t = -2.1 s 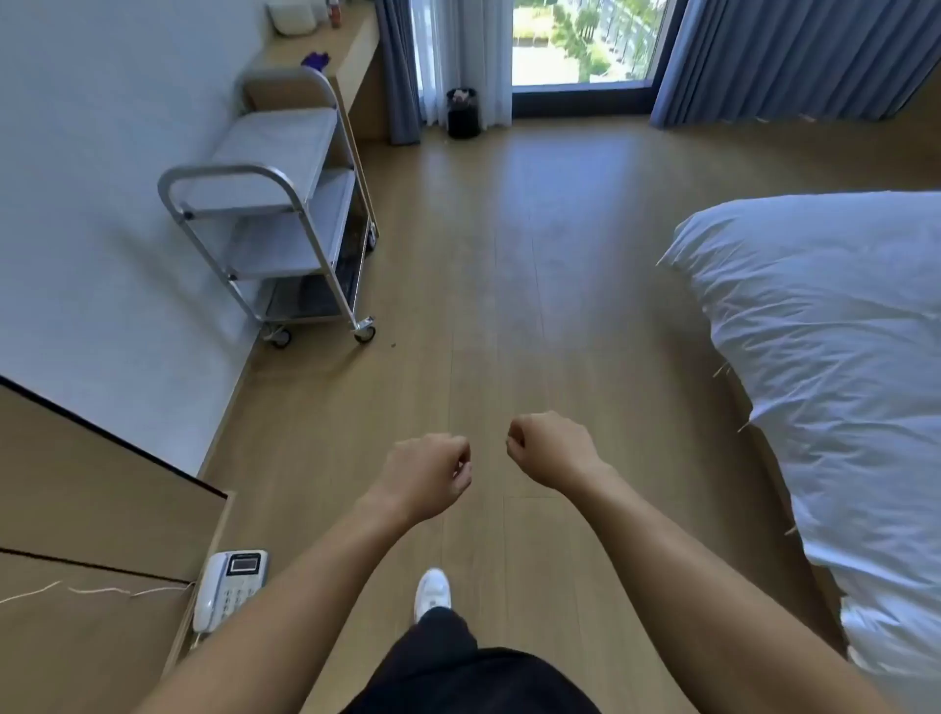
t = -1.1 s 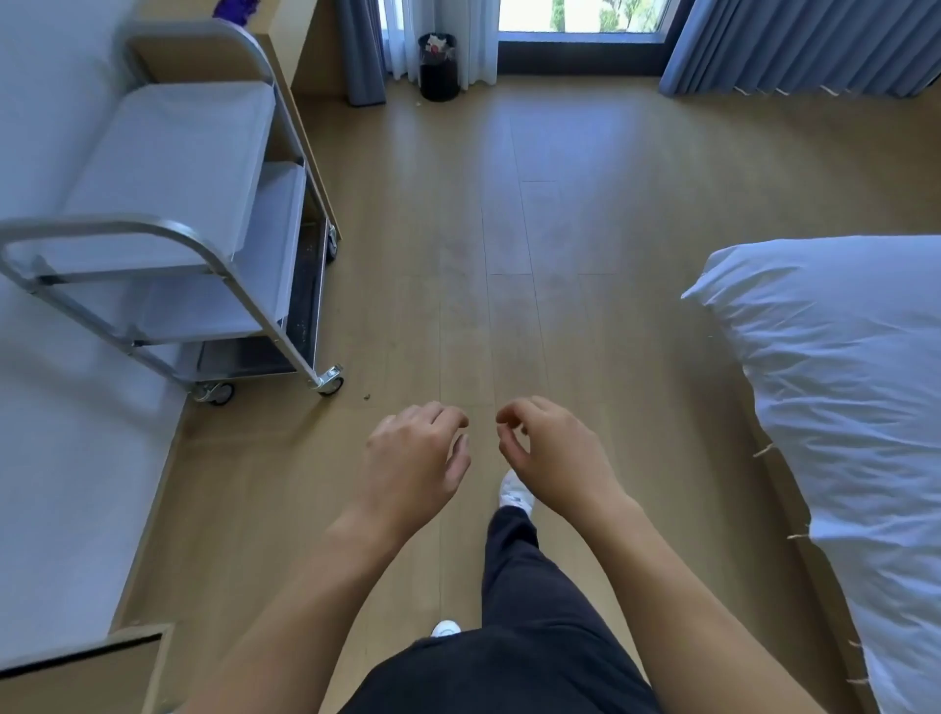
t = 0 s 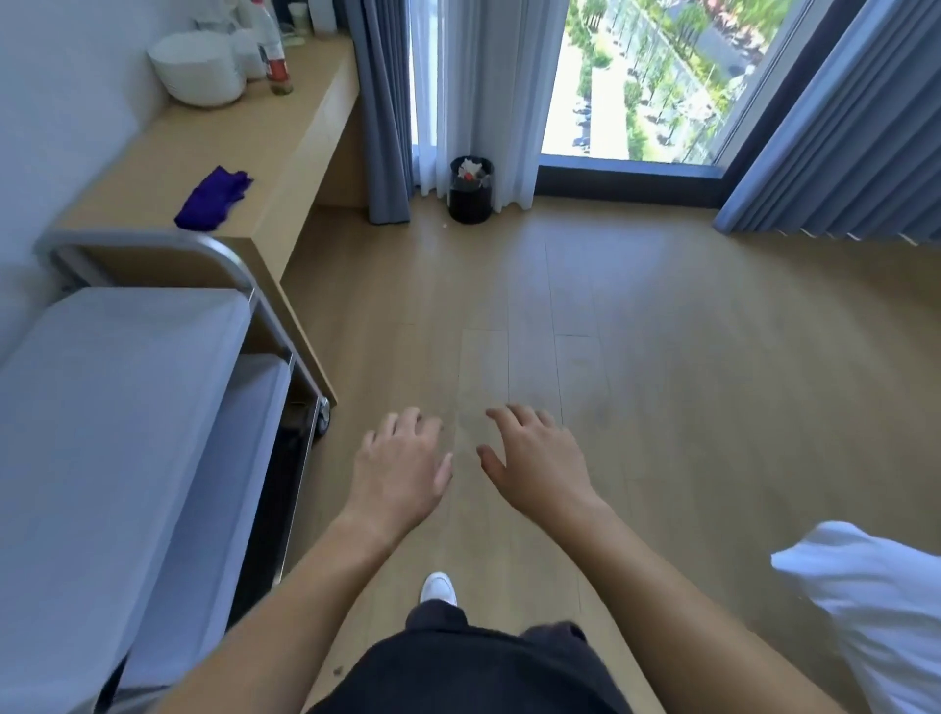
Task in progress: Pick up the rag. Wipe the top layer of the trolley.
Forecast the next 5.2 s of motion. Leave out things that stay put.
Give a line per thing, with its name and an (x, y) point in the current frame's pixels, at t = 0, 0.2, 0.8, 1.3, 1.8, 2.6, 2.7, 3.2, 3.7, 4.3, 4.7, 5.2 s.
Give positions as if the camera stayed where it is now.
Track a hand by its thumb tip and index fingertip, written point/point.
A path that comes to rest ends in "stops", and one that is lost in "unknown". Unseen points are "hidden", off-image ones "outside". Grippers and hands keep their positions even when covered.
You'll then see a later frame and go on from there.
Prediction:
purple rag: (212, 199) (212, 199) (212, 199) (212, 199) (205, 188) (184, 210) (191, 220) (206, 353) (130, 472) (40, 560) (35, 562) (37, 524)
left hand: (450, 449)/(437, 422) (445, 343)/(432, 301) (416, 195)/(400, 174) (286, 168)/(270, 162) (197, 185)/(186, 192) (217, 211)/(216, 223) (223, 221)/(223, 236) (241, 346)/(244, 363) (166, 476)/(175, 489) (23, 575)/(6, 593) outside outside
right hand: (481, 444)/(490, 408) (464, 343)/(478, 307) (424, 177)/(428, 161) (306, 147)/(296, 140) (201, 180)/(190, 180) (187, 191)/(164, 187) (194, 197)/(174, 198) (208, 326)/(185, 334) (123, 451)/(93, 462) (20, 554)/outside (33, 557)/outside outside

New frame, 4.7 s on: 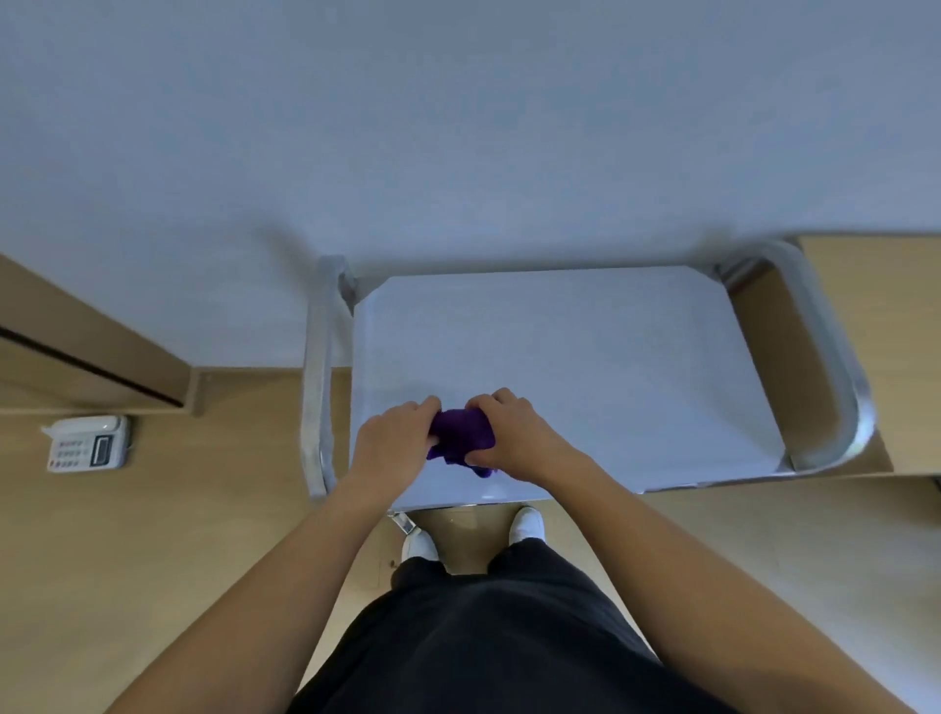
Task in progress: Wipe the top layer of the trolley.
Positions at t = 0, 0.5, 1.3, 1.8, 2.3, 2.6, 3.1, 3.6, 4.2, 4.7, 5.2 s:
purple rag: (460, 434) (491, 428) (508, 416) (514, 396) (508, 397) (493, 400) (476, 402) (462, 397) (427, 434) (406, 441) (409, 424)
left hand: (436, 424)/(433, 412) (459, 395)/(468, 379) (487, 388)/(473, 354) (497, 382)/(484, 371) (490, 386)/(496, 358) (480, 407)/(484, 367) (453, 401)/(449, 362) (402, 469)/(391, 447) (392, 482)/(379, 446) (387, 519)/(367, 469) (396, 502)/(378, 459)
right hand: (464, 460)/(468, 409) (484, 429)/(497, 401) (521, 395)/(516, 389) (539, 361)/(515, 366) (541, 372)/(519, 351) (506, 414)/(507, 377) (493, 413)/(497, 393) (454, 445)/(449, 425) (425, 460)/(428, 426) (394, 484)/(390, 450) (401, 461)/(393, 430)

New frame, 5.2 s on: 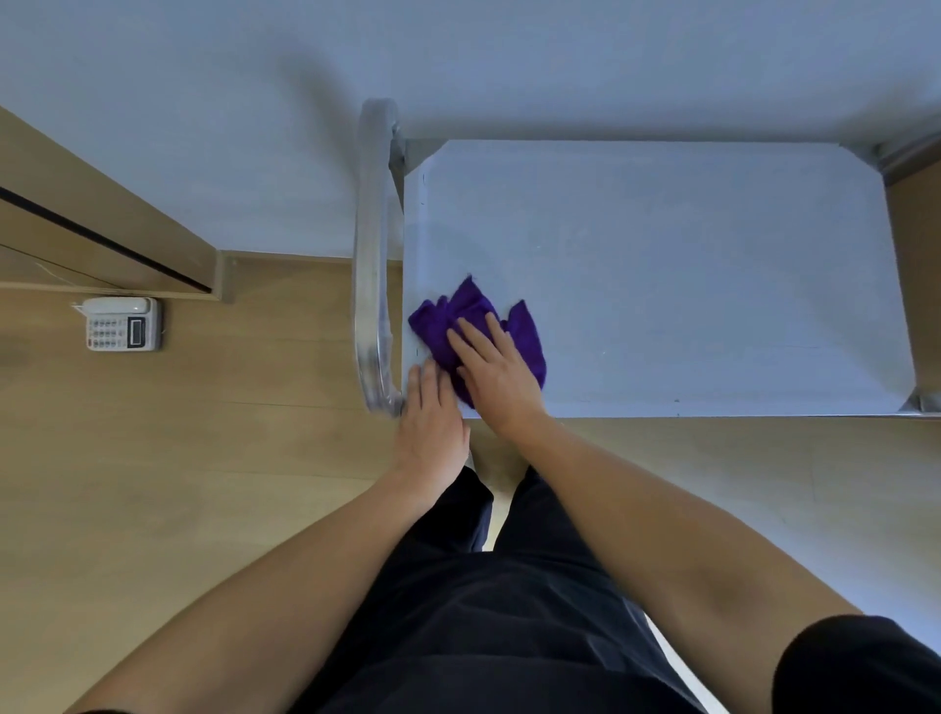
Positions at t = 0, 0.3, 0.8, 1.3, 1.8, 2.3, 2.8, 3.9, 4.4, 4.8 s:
purple rag: (470, 327) (515, 279) (494, 232) (507, 200) (512, 181) (551, 278) (583, 340) (709, 334) (714, 316) (680, 312)
left hand: (458, 413)/(438, 365) (456, 401)/(440, 357) (447, 342)/(437, 311) (446, 338)/(432, 307) (478, 325)/(469, 287) (479, 372)/(468, 334) (466, 403)/(473, 361) (595, 401)/(592, 375) (606, 401)/(600, 367) (547, 366)/(543, 331)
right hand: (463, 369)/(454, 333) (501, 311)/(501, 276) (476, 261)/(475, 227) (477, 215)/(488, 184) (493, 201)/(493, 169) (536, 308)/(536, 278) (554, 368)/(560, 331) (689, 372)/(691, 335) (707, 355)/(706, 321) (683, 349)/(685, 314)

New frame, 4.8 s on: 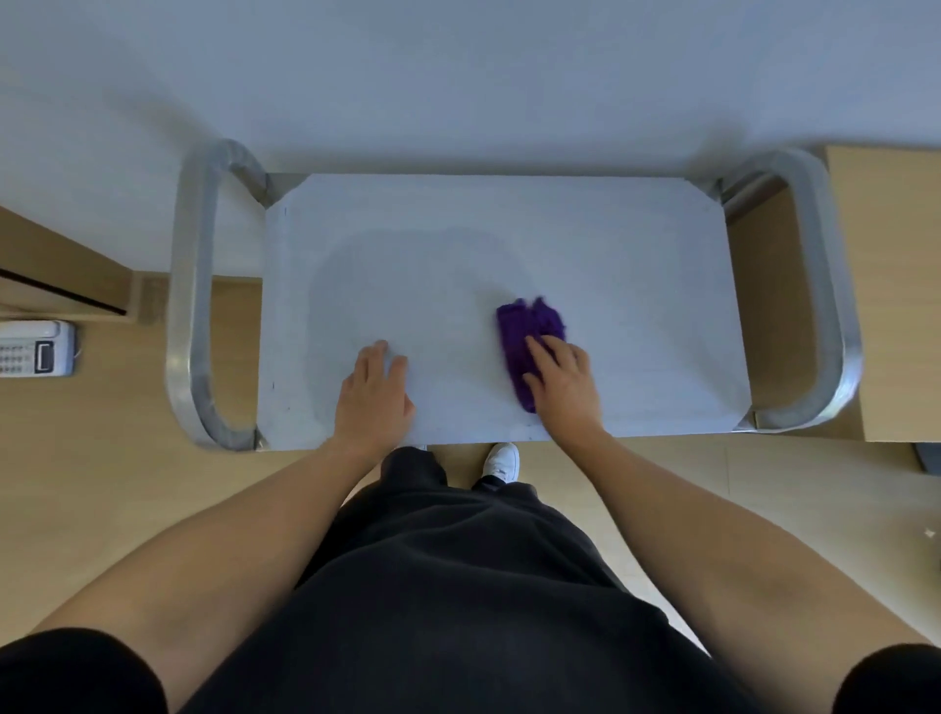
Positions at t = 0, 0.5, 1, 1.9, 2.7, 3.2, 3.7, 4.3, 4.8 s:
purple rag: (529, 340) (437, 332) (429, 307) (479, 281) (506, 212) (437, 202) (342, 237) (421, 279) (444, 324)
left hand: (399, 395)/(399, 361) (380, 401)/(389, 358) (385, 393)/(391, 351) (405, 347)/(412, 313) (401, 329)/(413, 298) (390, 338)/(407, 303) (376, 352)/(390, 319) (375, 371)/(379, 345) (404, 391)/(416, 363)
right hand: (532, 375)/(535, 341) (449, 363)/(448, 327) (431, 348)/(421, 304) (471, 315)/(471, 272) (503, 242)/(513, 205) (446, 229)/(443, 194) (367, 254)/(341, 227) (445, 315)/(430, 284) (455, 364)/(444, 324)

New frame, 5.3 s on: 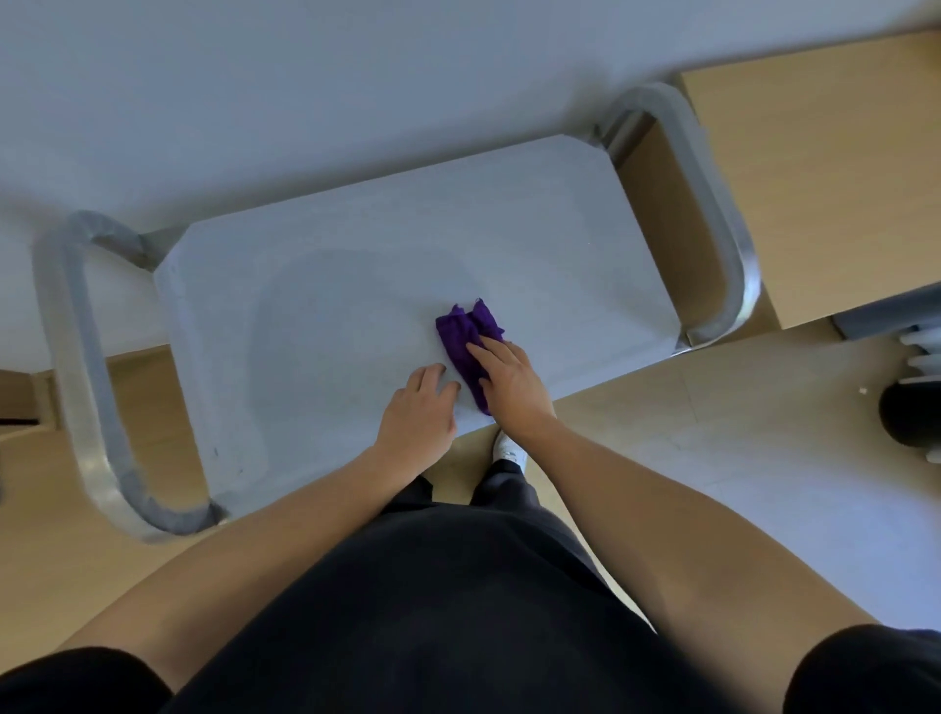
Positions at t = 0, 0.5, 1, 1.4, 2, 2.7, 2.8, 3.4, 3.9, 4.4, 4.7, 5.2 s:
purple rag: (472, 342) (628, 305) (608, 302) (576, 317) (514, 331) (474, 318) (525, 299) (523, 285) (539, 276) (543, 252) (619, 217) (614, 243)
left hand: (449, 411)/(452, 383) (526, 403)/(525, 368) (546, 403)/(535, 372) (554, 403)/(552, 370) (502, 416)/(511, 380) (434, 417)/(453, 382) (432, 414)/(452, 381) (439, 402)/(453, 378) (509, 354)/(516, 325) (517, 348)/(519, 314) (521, 344)/(522, 310) (520, 333)/(522, 306)
right hand: (490, 375)/(475, 341) (633, 336)/(629, 303) (627, 335)/(611, 300) (589, 356)/(565, 318) (534, 373)/(506, 341) (505, 350)/(482, 319) (547, 330)/(532, 296) (547, 312)/(526, 284) (560, 297)/(544, 277) (554, 284)/(530, 259) (627, 243)/(619, 214) (609, 278)/(607, 229)

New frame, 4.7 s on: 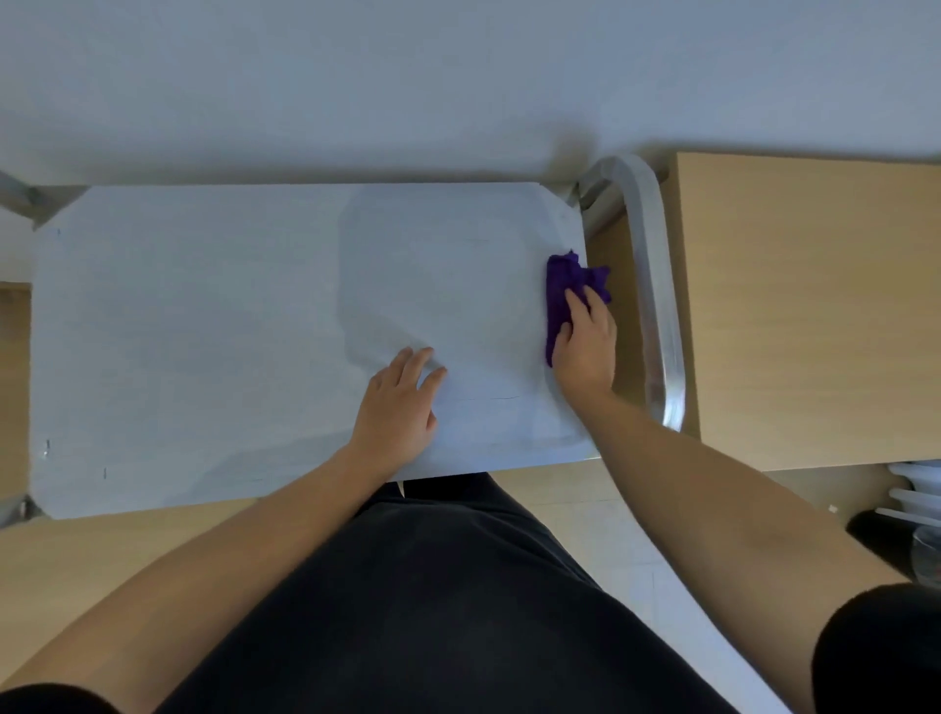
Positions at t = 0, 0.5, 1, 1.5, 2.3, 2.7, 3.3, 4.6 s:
purple rag: (572, 296) (560, 322) (558, 238) (508, 214) (539, 213) (504, 224) (461, 248) (463, 286)
left hand: (421, 411)/(436, 371) (423, 398)/(437, 367) (432, 373)/(443, 339) (429, 374)/(443, 341) (430, 370)/(444, 336) (429, 368)/(442, 335) (316, 376)/(324, 346) (285, 388)/(293, 338)
right hand: (573, 327)/(574, 292) (546, 358)/(556, 305) (554, 273)/(560, 222) (519, 250)/(515, 205) (524, 243)/(526, 192) (514, 259)/(504, 216) (470, 282)/(462, 247) (451, 323)/(453, 281)

